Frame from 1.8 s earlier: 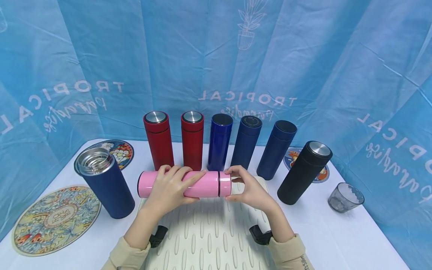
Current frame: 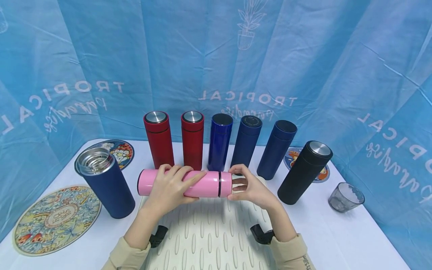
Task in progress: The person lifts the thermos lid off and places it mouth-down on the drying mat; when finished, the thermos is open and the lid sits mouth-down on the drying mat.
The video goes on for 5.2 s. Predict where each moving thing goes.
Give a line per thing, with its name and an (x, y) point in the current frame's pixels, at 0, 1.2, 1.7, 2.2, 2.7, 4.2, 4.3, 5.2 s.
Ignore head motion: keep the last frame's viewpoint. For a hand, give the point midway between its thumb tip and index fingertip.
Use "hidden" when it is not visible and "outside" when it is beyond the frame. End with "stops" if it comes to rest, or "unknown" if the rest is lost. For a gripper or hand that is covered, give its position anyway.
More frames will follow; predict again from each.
right hand: (224, 182) (222, 181) (225, 174) (223, 178) (222, 183) (223, 174) (225, 170) (223, 179)

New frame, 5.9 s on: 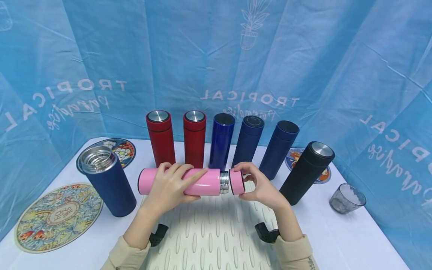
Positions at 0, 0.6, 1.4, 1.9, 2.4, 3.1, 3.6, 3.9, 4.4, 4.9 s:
pink thermos body: (182, 181) (182, 167) (148, 149) (142, 151) (136, 151) (131, 151) stops
pink thermos lid: (237, 181) (237, 181) (236, 182) (235, 182) (234, 182) (229, 182) (206, 181) (192, 186) (186, 189) (186, 190)
left hand: (199, 184) (187, 166) (146, 147) (139, 148) (132, 147) (125, 148) (124, 148) unknown
right hand: (232, 182) (232, 182) (231, 183) (230, 182) (229, 183) (223, 181) (198, 180) (185, 183) (180, 186) (179, 188)

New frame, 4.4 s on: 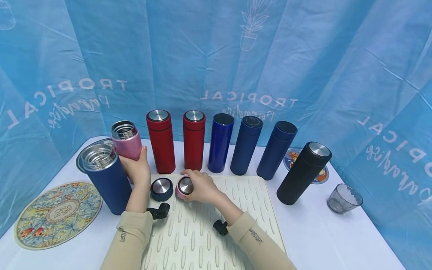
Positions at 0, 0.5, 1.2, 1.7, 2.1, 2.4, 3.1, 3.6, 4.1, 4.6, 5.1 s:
right hand: (179, 185) (178, 187) (180, 184) (200, 178) (217, 176) (229, 176) (249, 177) (251, 181) (251, 182) (251, 186) (250, 186)

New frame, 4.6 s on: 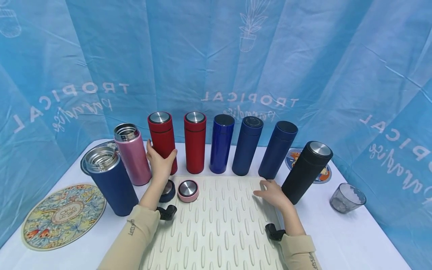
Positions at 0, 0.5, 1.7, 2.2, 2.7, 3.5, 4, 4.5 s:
red thermos body: (164, 148) (163, 148) (167, 151) (177, 156) (177, 166) (185, 177) (187, 182) (186, 184)
red thermos lid with steel top: (160, 121) (160, 121) (165, 129) (187, 144) (211, 160) (229, 179) (233, 183) (232, 186)
left hand: (158, 144) (160, 140) (166, 144) (174, 156) (184, 163) (199, 176) (203, 181) (202, 184)

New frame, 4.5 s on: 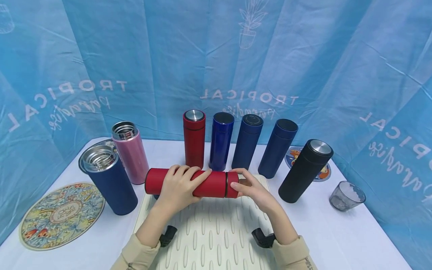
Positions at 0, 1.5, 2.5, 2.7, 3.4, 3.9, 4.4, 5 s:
right hand: (227, 177) (223, 186) (228, 178) (228, 179) (227, 181) (229, 179) (227, 181) (230, 175)

